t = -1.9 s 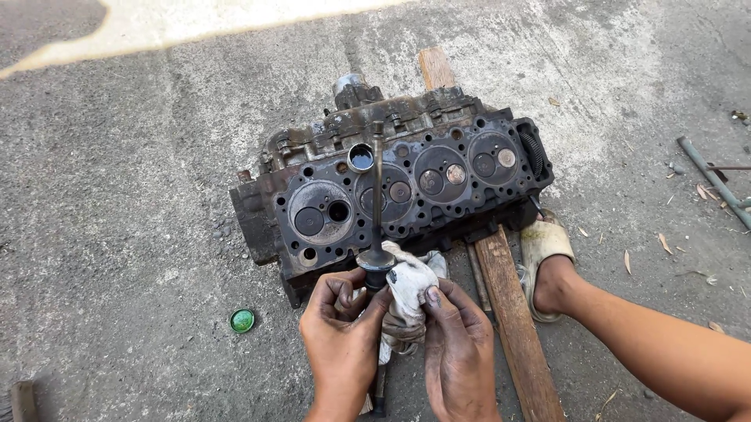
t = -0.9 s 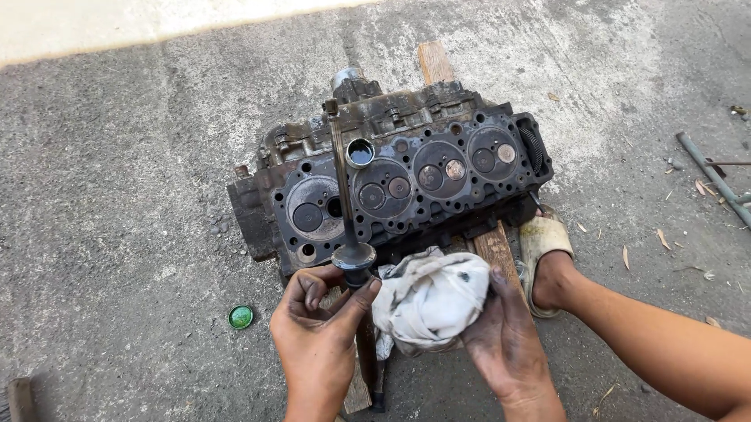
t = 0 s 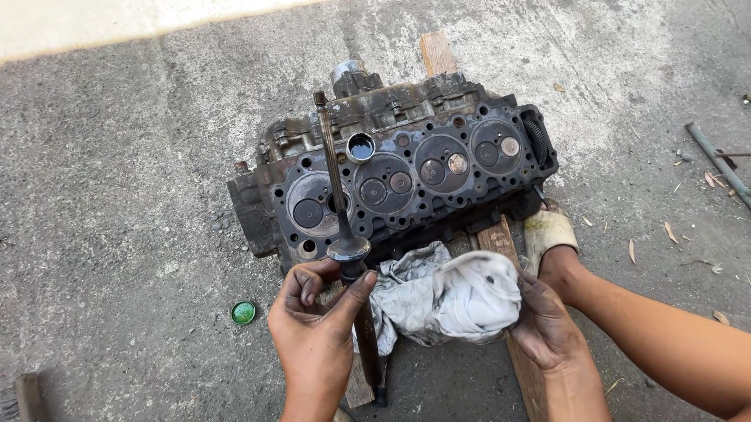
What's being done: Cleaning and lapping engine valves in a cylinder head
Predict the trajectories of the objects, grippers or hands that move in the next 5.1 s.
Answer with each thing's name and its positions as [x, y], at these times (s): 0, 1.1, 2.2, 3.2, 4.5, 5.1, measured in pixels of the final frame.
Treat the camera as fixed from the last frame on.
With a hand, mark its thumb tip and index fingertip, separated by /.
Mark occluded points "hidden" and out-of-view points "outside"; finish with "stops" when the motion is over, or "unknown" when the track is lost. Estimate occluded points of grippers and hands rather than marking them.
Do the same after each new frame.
wooden-handled valve lapping stick: [365, 332] [358, 323] [396, 302] [380, 226] [286, 189] [329, 174]
metal engine valve: [338, 193] [323, 186] [339, 214] [333, 210] hidden hidden
dirty white rag: [452, 299] [412, 299] [381, 308] stops
left hand: [363, 285]/[339, 282] [353, 282]/[320, 284] [372, 268]/[359, 270] [391, 297]/[388, 270] [280, 158]/[285, 121] [345, 175]/[337, 145]
right hand: [519, 283]/[503, 266] [543, 202]/[519, 232] unknown

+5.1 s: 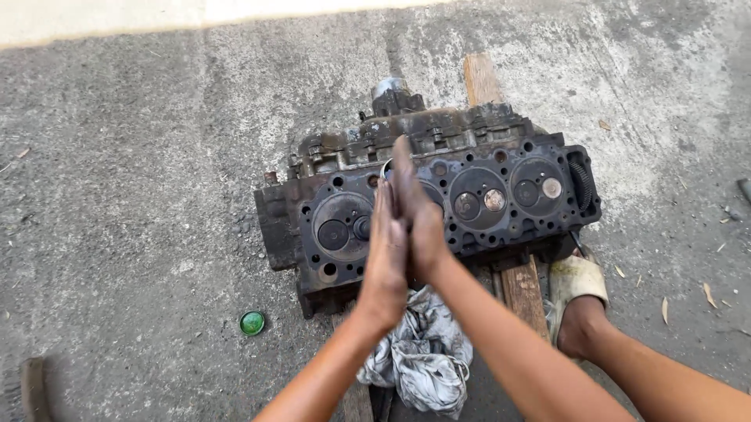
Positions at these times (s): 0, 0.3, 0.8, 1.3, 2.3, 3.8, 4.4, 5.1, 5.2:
wooden-handled valve lapping stick: [393, 219] [398, 220] [377, 229] stops
dirty white rag: [422, 355] [422, 355] [422, 355] [418, 318] [417, 306] [418, 309] [422, 311] [411, 323] [411, 323]
left hand: [402, 214]/[390, 173] [385, 215]/[375, 180] [329, 215]/[323, 188] [334, 256]/[321, 241] [348, 255]/[335, 242] [353, 259]/[339, 243] [352, 263]/[337, 246] [345, 255]/[340, 240] [357, 249]/[352, 232]
right hand: [411, 172]/[399, 135] [401, 178]/[397, 150] [423, 235]/[411, 222] [436, 250]/[439, 245] [354, 273]/[353, 244] [447, 233]/[456, 229] [441, 224]/[435, 213] [412, 253]/[417, 245] [421, 206]/[412, 198]

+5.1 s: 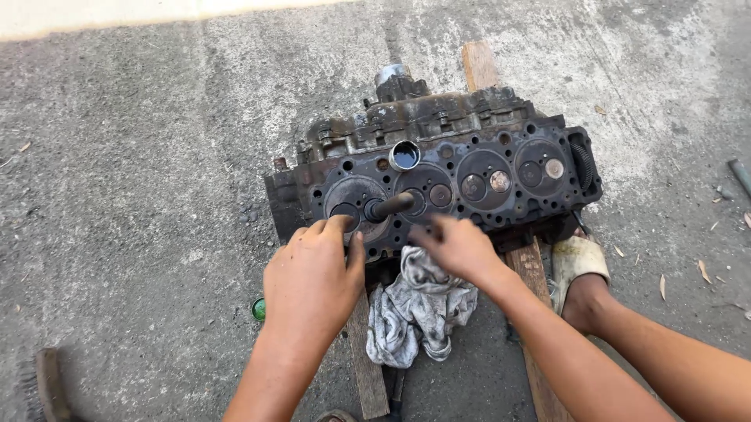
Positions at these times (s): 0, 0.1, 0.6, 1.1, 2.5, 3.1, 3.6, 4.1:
wooden-handled valve lapping stick: [391, 205] [391, 205] [392, 206] [392, 200] [389, 196] [403, 199] [403, 186] [375, 192]
left hand: [354, 240]/[348, 226] [366, 233]/[359, 219] [345, 240]/[334, 224] [351, 257]/[335, 250] [349, 258]/[338, 240] [405, 195]/[373, 160] [403, 185]/[381, 154] [357, 161]/[353, 133]
right hand: [416, 241]/[420, 233] [426, 192]/[416, 185] [381, 217]/[379, 207] [399, 209]/[394, 186] [378, 196]/[389, 187] [419, 165]/[382, 139] [408, 158]/[399, 124] [383, 172]/[371, 141]

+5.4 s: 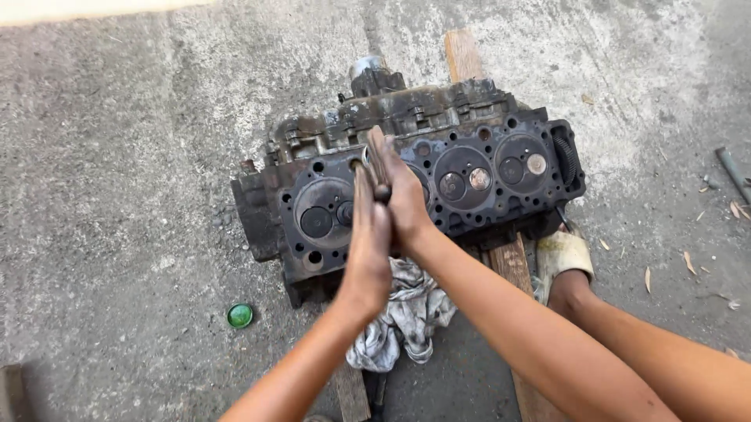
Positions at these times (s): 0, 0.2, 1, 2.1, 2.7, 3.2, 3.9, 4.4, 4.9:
wooden-handled valve lapping stick: [374, 196] [341, 204] [364, 209] stops
dirty white rag: [402, 319] [402, 319] [405, 300] [422, 348] [352, 345] [341, 342] [348, 340] [354, 346] [354, 351]
small dark metal tool: [379, 394] [379, 394] [379, 394] [379, 394] [379, 394] [379, 394] [388, 351] [393, 329] [454, 312]
left hand: [371, 186]/[356, 148] [317, 172]/[311, 140] [404, 326]/[399, 308] [435, 396]/[404, 324] [376, 378]/[324, 341] [347, 417]/[330, 384] [401, 419]/[390, 384] [390, 421]/[382, 389] [387, 406]/[365, 355]
right hand: [361, 163]/[347, 139] [357, 186]/[348, 158] [424, 326]/[445, 289] [544, 284]/[550, 278] [562, 307]/[566, 307] [567, 308]/[573, 303] [372, 340]/[385, 309] [392, 299]/[389, 295] [444, 292]/[450, 286]

